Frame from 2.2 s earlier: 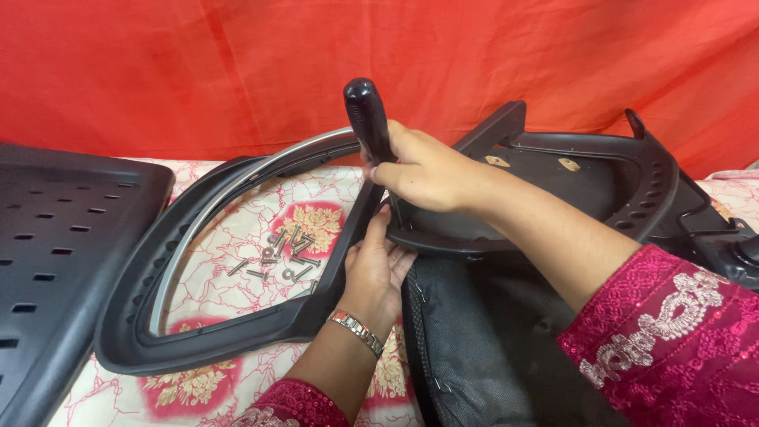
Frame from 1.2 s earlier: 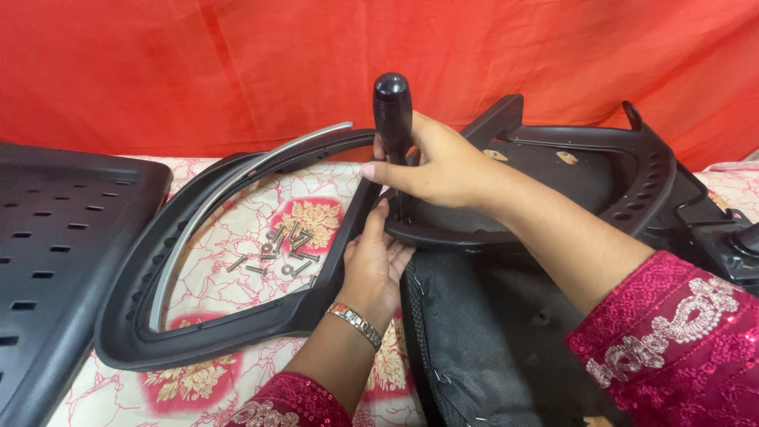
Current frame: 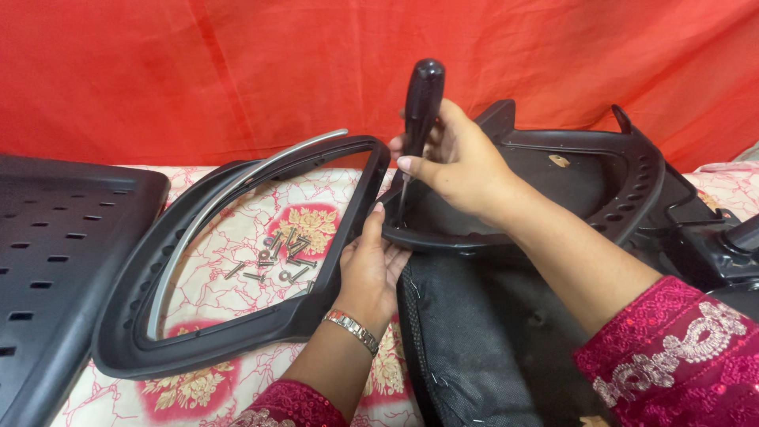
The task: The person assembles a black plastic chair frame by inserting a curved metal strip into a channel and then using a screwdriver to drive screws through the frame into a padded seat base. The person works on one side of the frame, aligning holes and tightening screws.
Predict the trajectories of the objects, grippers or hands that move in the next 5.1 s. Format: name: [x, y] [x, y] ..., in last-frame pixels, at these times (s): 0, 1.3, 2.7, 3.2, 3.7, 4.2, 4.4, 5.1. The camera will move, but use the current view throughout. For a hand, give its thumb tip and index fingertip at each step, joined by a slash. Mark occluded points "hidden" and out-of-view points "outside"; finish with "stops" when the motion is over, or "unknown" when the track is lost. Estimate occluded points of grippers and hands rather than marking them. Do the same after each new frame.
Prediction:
black-handled screwdriver: [419, 121] [508, 170] [516, 173] [387, 226] [360, 248] [345, 255] [335, 262] [344, 274]
black plastic armrest frame: [626, 204] [621, 213] [621, 213] [621, 213] [602, 229] [603, 227] [603, 225] [628, 135]
left hand: [378, 207]/[385, 223] [399, 242]/[393, 233] [414, 184]/[424, 216] [370, 183]/[389, 191] [384, 222]/[376, 216] [363, 231]/[358, 224] [354, 241]/[349, 233] [368, 246]/[365, 243]
right hand: [401, 160]/[405, 110] [493, 165]/[497, 160] [482, 177]/[514, 159] [516, 202]/[524, 168] [604, 224]/[610, 225] [606, 211]/[595, 202] [607, 210]/[604, 200] [632, 108]/[643, 67]

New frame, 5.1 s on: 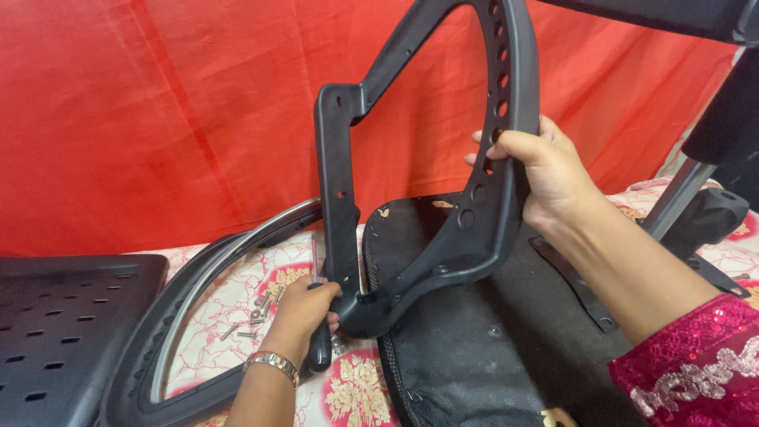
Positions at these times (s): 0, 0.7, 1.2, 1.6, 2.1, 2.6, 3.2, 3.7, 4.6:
black-handled screwdriver: [319, 318] [293, 281] [282, 279] [294, 284] [300, 275] [302, 288] [302, 290] [302, 290] [299, 262]
black plastic armrest frame: [492, 172] [406, 101] [401, 252] [425, 285] [417, 286] [406, 291] [402, 294] [401, 293] [419, 287]
curved silver trim strip: hidden hidden [385, 238] [422, 273] [417, 280] [400, 291] [391, 296] [378, 281] [388, 275]
left hand: [337, 290]/[335, 288] [281, 225]/[305, 238] [252, 208]/[293, 233] [306, 233]/[313, 256] [311, 240]/[319, 255] [314, 248]/[324, 262] [316, 248]/[324, 265] [316, 248]/[324, 264] [324, 229]/[324, 241]
right hand: [497, 152]/[500, 124] [454, 175]/[467, 109] [460, 273]/[450, 235] [471, 301]/[464, 271] [377, 239]/[379, 229] [341, 229]/[357, 216] [345, 229]/[352, 217] [340, 204]/[335, 211] [349, 229]/[351, 207]

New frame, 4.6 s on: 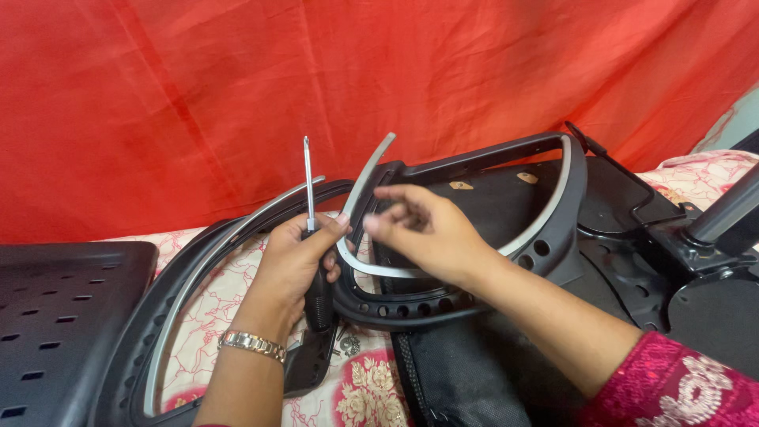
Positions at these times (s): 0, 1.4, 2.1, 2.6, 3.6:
black-handled screwdriver: [315, 259] [307, 222] [417, 296] [443, 268] [612, 246]
curved silver trim strip: [415, 273] [436, 247] [444, 250] [446, 228] [491, 261]
left hand: [342, 221]/[343, 234] [330, 225]/[318, 228] [447, 235]/[442, 274] [446, 198]/[451, 238] [518, 317]/[474, 263]
right hand: [372, 224]/[372, 196] [493, 199]/[500, 176] [466, 216]/[472, 213] [452, 223]/[446, 231] [611, 218]/[609, 218]

